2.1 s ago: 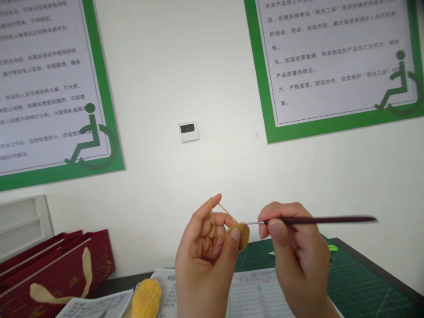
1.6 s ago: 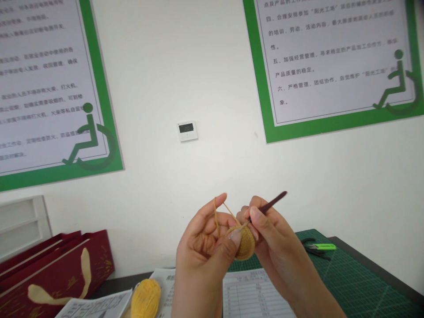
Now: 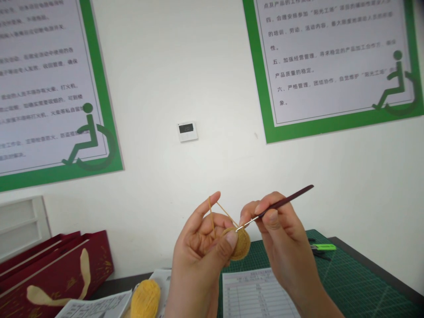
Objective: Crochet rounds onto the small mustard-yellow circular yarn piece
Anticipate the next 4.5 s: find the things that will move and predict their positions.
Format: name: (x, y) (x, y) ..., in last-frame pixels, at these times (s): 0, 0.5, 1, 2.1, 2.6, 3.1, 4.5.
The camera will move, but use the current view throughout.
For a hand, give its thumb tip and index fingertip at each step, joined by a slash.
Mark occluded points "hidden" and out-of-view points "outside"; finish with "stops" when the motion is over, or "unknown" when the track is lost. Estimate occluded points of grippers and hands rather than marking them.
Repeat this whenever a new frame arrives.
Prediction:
small mustard-yellow crocheted circle: (239, 245) (240, 242) (235, 238) (237, 237) (248, 250) (247, 242) (243, 245)
crochet hook with dark red handle: (274, 207) (321, 255) (284, 284) (265, 213) (291, 245) (277, 217) (282, 237)
left hand: (239, 226)/(218, 194) (239, 227)/(216, 195) (243, 230)/(220, 198) (237, 222)/(216, 195) (250, 238)/(230, 195) (248, 235)/(218, 190) (244, 228)/(217, 197)
right hand: (267, 205)/(258, 214) (269, 243)/(258, 240) (246, 241)/(240, 250) (248, 208)/(251, 221) (262, 235)/(255, 234) (260, 219)/(254, 223) (246, 232)/(247, 232)

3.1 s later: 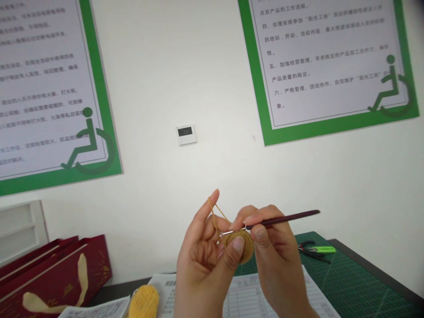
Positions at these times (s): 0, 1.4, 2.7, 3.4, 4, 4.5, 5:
small mustard-yellow crocheted circle: (242, 247) (239, 250) (242, 264) (242, 253) (238, 248) (238, 241) (239, 247)
crochet hook with dark red handle: (272, 222) (277, 242) (258, 219) (274, 207) (302, 269) (309, 269) (268, 222)
left hand: (244, 240)/(215, 195) (240, 234)/(214, 202) (242, 242)/(226, 209) (239, 234)/(228, 212) (237, 233)/(214, 203) (238, 229)/(216, 203) (238, 230)/(218, 204)
right hand: (256, 224)/(250, 228) (242, 237)/(243, 237) (256, 216)/(247, 231) (267, 209)/(259, 217) (245, 242)/(243, 245) (255, 241)/(250, 239) (249, 220)/(249, 226)

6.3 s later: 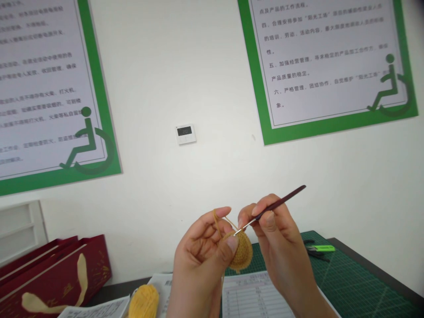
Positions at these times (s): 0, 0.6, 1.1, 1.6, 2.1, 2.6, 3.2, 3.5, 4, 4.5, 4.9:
small mustard-yellow crocheted circle: (240, 251) (241, 251) (240, 248) (241, 249) (240, 258) (241, 262) (242, 249) (242, 252) (241, 250) (234, 248) (234, 247)
crochet hook with dark red handle: (270, 208) (314, 275) (275, 274) (264, 207) (281, 276) (262, 216) (268, 211) (275, 209) (309, 228) (286, 288) (285, 293)
left hand: (240, 233)/(227, 211) (241, 232)/(228, 212) (242, 235)/(229, 209) (242, 232)/(229, 214) (241, 240)/(223, 239) (244, 242)/(220, 257) (236, 228)/(218, 199) (236, 229)/(221, 203) (232, 228)/(219, 205) (238, 235)/(220, 205) (237, 232)/(214, 202)
right hand: (265, 208)/(257, 217) (260, 253)/(250, 253) (249, 244)/(244, 256) (257, 200)/(257, 223) (250, 251)/(245, 252) (263, 207)/(258, 226) (258, 210)/(251, 217) (268, 210)/(260, 218) (269, 228)/(263, 228) (248, 252)/(240, 253) (253, 259)/(242, 256)

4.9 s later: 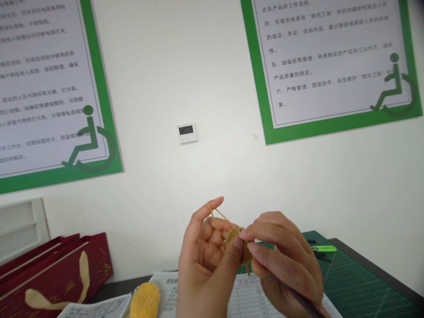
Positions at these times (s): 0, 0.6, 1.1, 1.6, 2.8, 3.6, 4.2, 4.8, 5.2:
small mustard-yellow crocheted circle: (238, 246) (239, 246) (244, 250) (238, 241) (238, 258) (242, 257) (242, 276) (237, 252) (232, 238)
crochet hook with dark red handle: (291, 292) (273, 275) (294, 275) (302, 268) (272, 212) (258, 216) (266, 215) (261, 214) (265, 227)
left hand: (241, 231)/(218, 201) (248, 236)/(222, 205) (243, 236)/(218, 202) (237, 228)/(212, 201) (235, 235)/(219, 212) (246, 235)/(224, 202) (252, 259)/(222, 192) (244, 233)/(205, 190) (230, 222)/(201, 195)
right hand: (258, 258)/(248, 254) (263, 254)/(251, 261) (262, 250)/(262, 259) (258, 243)/(253, 241) (267, 207)/(264, 228) (254, 211)/(251, 227) (266, 206)/(258, 222) (254, 207)/(249, 224) (236, 220)/(236, 224)

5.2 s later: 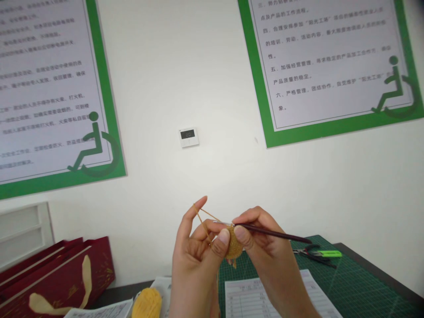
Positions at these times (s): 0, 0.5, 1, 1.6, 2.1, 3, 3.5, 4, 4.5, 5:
small mustard-yellow crocheted circle: (233, 243) (237, 241) (259, 282) (251, 279) (251, 282) (249, 281) (246, 284) (245, 287) stops
crochet hook with dark red handle: (265, 231) (258, 219) (280, 266) (269, 271) (266, 270) (268, 274) (266, 276) stops
left hand: (231, 227)/(203, 199) (232, 229)/(217, 204) (253, 269)/(252, 255) (243, 273)/(242, 259) (248, 278)/(236, 250) (236, 271)/(234, 257) (243, 276)/(231, 250) (249, 280)/(223, 245) (222, 263)/(222, 258) (234, 271)/(226, 244)
right hand: (237, 224)/(237, 228) (242, 217)/(239, 222) (262, 259)/(259, 258) (255, 267)/(253, 268) (255, 267)/(252, 269) (254, 271)/(254, 272) (249, 273)/(252, 275) (248, 273)/(250, 277) stops

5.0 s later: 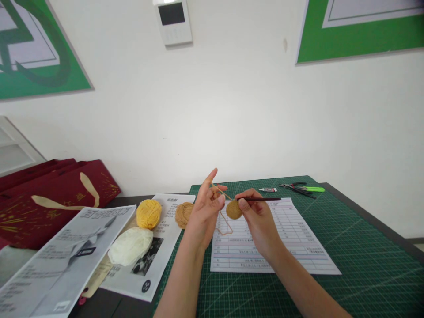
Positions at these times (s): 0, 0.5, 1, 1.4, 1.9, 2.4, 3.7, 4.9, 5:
small mustard-yellow crocheted circle: (234, 209) (235, 210) (238, 213) (238, 215) (238, 212) (241, 209) (242, 209) (243, 207) (244, 206)
crochet hook with dark red handle: (256, 199) (255, 201) (262, 213) (261, 194) (259, 192) (258, 191) (252, 194) stops
left hand: (224, 194)/(216, 171) (235, 203)/(206, 170) (238, 205)/(226, 181) (238, 211)/(219, 173) (240, 209)/(224, 173) (233, 196)/(231, 184) (229, 195)/(230, 189) stops
right hand: (239, 198)/(238, 201) (238, 196)/(238, 201) (244, 205)/(242, 204) (255, 196)/(249, 198) (252, 192)/(249, 198) (243, 195)/(242, 198) (239, 198)/(234, 195) unknown

